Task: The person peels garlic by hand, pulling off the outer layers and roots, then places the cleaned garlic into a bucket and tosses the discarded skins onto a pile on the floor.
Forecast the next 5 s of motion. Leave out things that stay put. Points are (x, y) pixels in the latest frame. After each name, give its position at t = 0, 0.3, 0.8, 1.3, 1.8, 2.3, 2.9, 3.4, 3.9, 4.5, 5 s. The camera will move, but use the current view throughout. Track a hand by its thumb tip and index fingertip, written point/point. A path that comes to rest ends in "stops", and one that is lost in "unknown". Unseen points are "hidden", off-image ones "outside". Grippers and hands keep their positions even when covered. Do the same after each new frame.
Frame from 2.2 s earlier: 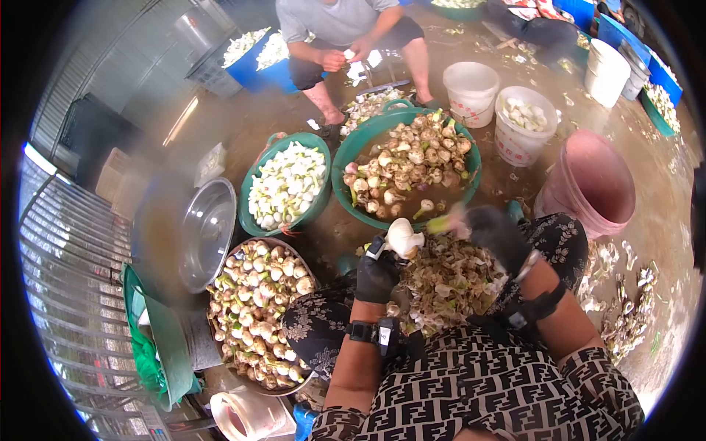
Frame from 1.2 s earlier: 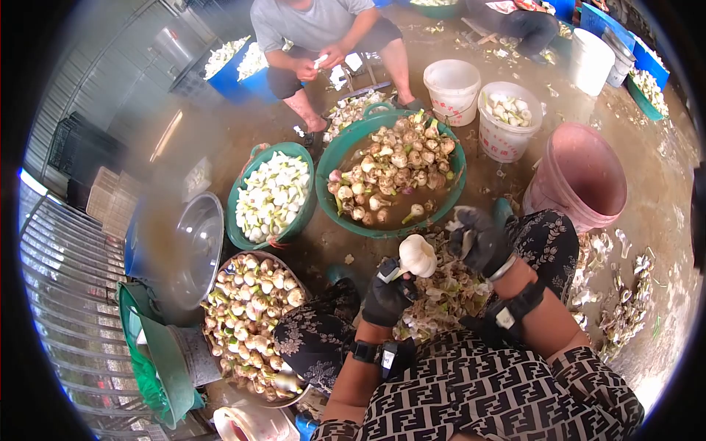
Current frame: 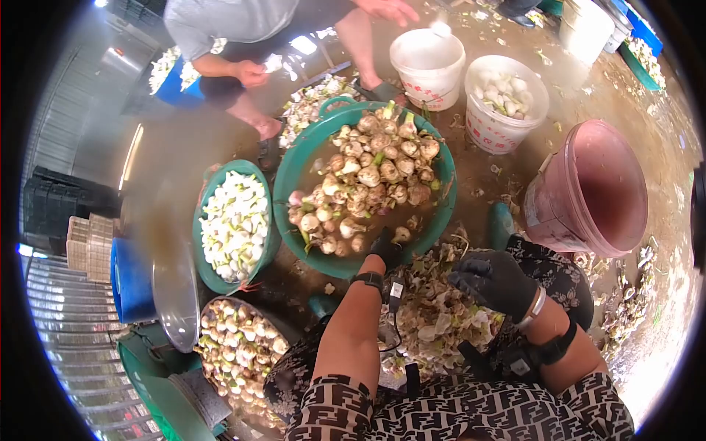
garlic bulb: (402, 234) (408, 235) (423, 347) (466, 365) (503, 351) (506, 341) (488, 359) (445, 357) (382, 397) (370, 403) (390, 375)
left hand: (395, 250)/(393, 236) (398, 247)/(398, 236) (401, 335)/(402, 317) (420, 349)/(420, 335) (446, 330)/(445, 314) (459, 324)/(455, 305) (439, 344)/(435, 320) (409, 385)/(411, 372) (355, 424)/(348, 398) (353, 409)/(353, 398) (378, 385)/(376, 374)
right hand: (456, 285)/(455, 273) (455, 272)/(453, 250) (413, 363)/(416, 320) (428, 363)/(434, 318) (454, 342)/(448, 309) (462, 316)/(450, 290) (468, 322)/(451, 336) (464, 346)/(440, 339) (397, 409)/(388, 384) (399, 420)/(391, 413) (407, 395)/(413, 381)

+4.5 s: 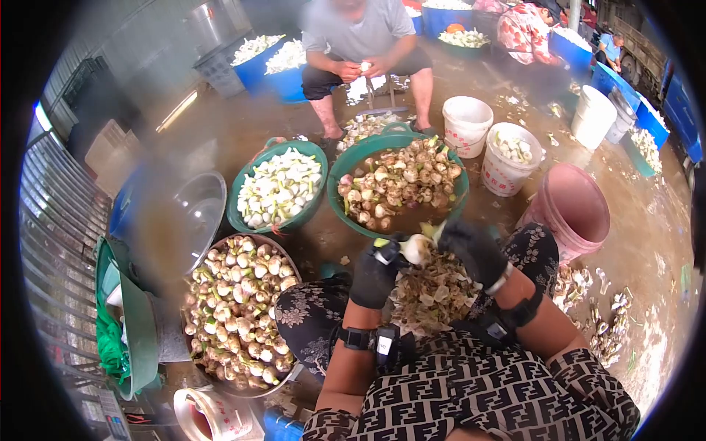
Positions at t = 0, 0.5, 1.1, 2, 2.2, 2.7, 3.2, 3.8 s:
garlic bulb: (416, 249) (429, 240) (439, 242) hidden hidden hidden hidden hidden
left hand: (403, 251)/(405, 241) (417, 253)/(418, 242) (436, 267)/(439, 255) (393, 226)/(390, 220) (396, 224)/(388, 221) (396, 225)/(394, 223) (381, 216)/(383, 214) (438, 242)/(437, 225)
right hand: (439, 259)/(434, 251) (440, 256)/(444, 247) (451, 251)/(451, 243) (478, 208)/(472, 208) (470, 212)/(464, 203) (462, 206)/(462, 199) (461, 208)/(460, 198) (445, 245)/(451, 215)

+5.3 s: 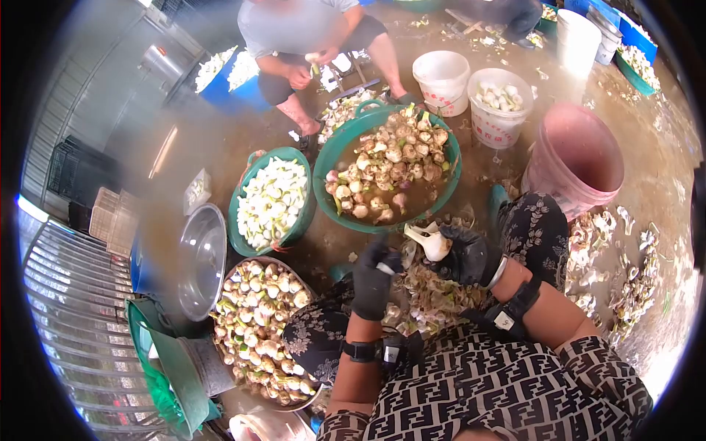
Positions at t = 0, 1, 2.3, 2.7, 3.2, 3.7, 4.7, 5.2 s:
garlic bulb: (434, 244) (322, 221) hidden hidden hidden hidden hidden hidden
garlic bulb: hidden hidden (421, 207) (425, 238) (428, 246) (428, 240) (424, 256) (394, 241)
left hand: (396, 257)/(390, 239) (316, 235)/(328, 230) (413, 209)/(414, 204) (409, 250)/(412, 238) (413, 258)/(414, 243) (398, 253)/(403, 247) (410, 255)/(412, 242) (383, 245)/(389, 232)
right hand: (443, 227)/(422, 230) (444, 251)/(441, 238) (419, 227)/(424, 184) (428, 249)/(423, 223) (435, 232)/(422, 229) (432, 252)/(423, 224) (431, 232)/(415, 231) (434, 274)/(425, 252)

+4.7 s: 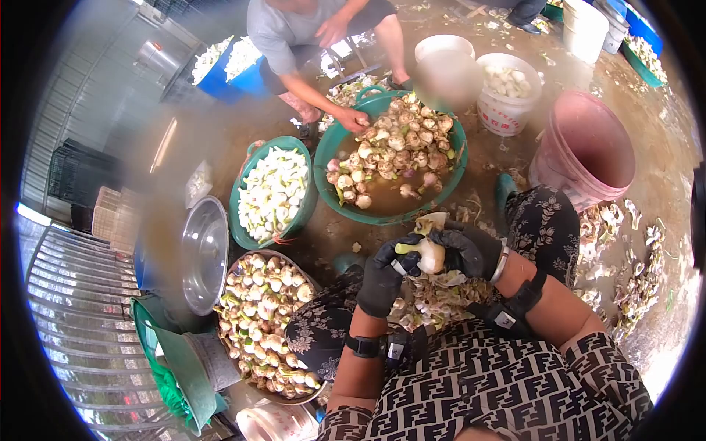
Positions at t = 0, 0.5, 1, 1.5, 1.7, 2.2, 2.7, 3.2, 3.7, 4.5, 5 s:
garlic bulb: (429, 256) (397, 238) hidden hidden hidden hidden hidden hidden hidden hidden hidden
garlic bulb: (407, 191) (407, 191) (407, 191) (407, 192) (417, 179) (429, 226) (437, 228) (439, 251) (435, 241) (424, 241) (420, 248)
left hand: (415, 255)/(417, 241) (386, 243)/(393, 229) (360, 202)/(369, 201) (422, 201)/(415, 197) (409, 184)/(414, 182) (414, 226)/(415, 220) (420, 255)/(422, 243) (419, 257)/(421, 245) (413, 259)/(417, 242) (412, 261)/(412, 241) (394, 248)/(391, 233)
right hand: (437, 230)/(420, 229) (439, 273)/(431, 249) (474, 170)/(471, 167) (462, 169)/(463, 158) (458, 185)/(455, 168) (428, 242)/(429, 210) (436, 241)/(437, 219) (442, 232)/(435, 249) (433, 251)/(433, 225) (428, 254)/(420, 241) (424, 262)/(416, 247)

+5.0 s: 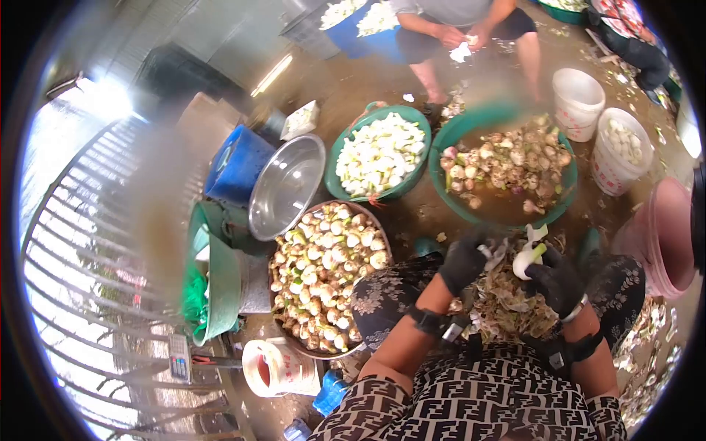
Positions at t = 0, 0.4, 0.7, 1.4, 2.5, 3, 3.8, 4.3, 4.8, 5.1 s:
garlic bulb: (526, 261) (526, 254) (521, 252) (526, 238) (522, 240) hidden hidden hidden hidden hidden
pinkish garlic bulb: (529, 206) (529, 206) (529, 206) (529, 206) (529, 206) (529, 206) hidden hidden (535, 218) (532, 247)
left hand: (502, 252)/(504, 238) (513, 261)/(518, 246) (511, 263)/(513, 251) (516, 252)/(516, 240) (510, 250)/(515, 243) (449, 201)/(446, 197) (542, 203)/(536, 203) (505, 214)/(502, 211) (519, 208)/(522, 203) (525, 233)/(528, 232)
right hand: (527, 275)/(522, 259) (540, 270)/(537, 245) (552, 258)/(548, 237) (539, 247)/(540, 243) (541, 257)/(546, 254) (544, 261)/(543, 255) (578, 214)/(575, 205) (565, 215)/(563, 209) (540, 220)/(543, 194) (533, 254)/(538, 229)

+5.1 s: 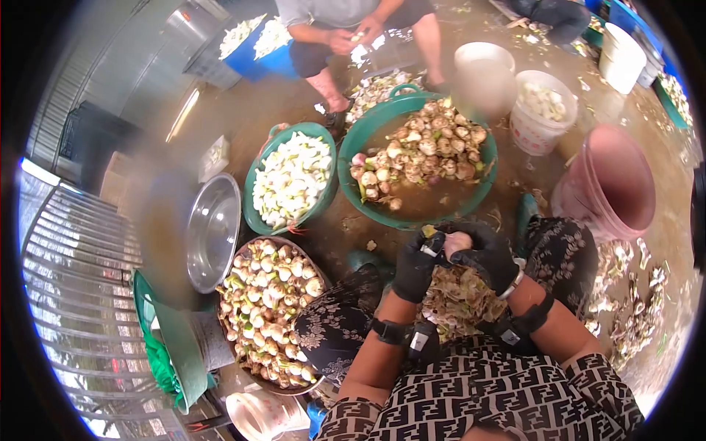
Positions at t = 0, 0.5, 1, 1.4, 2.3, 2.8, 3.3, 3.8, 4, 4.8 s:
pinkish garlic bulb: (456, 245) (462, 273) (467, 270) (439, 253) (338, 196) hidden hidden hidden hidden hidden
garlic bulb: (395, 204) (395, 204) (395, 204) (395, 204) (395, 204) (409, 200) (426, 196) (471, 232) (465, 250) (472, 260)
left hand: (441, 237)/(446, 233) (436, 270)/(441, 256) (447, 280)/(446, 267) (428, 256)/(428, 250) (334, 218)/(349, 213) (404, 204)/(403, 191) (424, 206)/(426, 189) (432, 241)/(429, 226) (450, 252)/(451, 242) (453, 271)/(455, 260)
right hand: (456, 255)/(457, 227) (470, 250)/(453, 262) (476, 245)/(450, 257) (461, 292)/(458, 276) (479, 276)/(473, 270) (490, 217)/(489, 199) (478, 211)/(481, 192) (466, 247)/(470, 218) (461, 270)/(471, 229) (483, 244)/(468, 248)

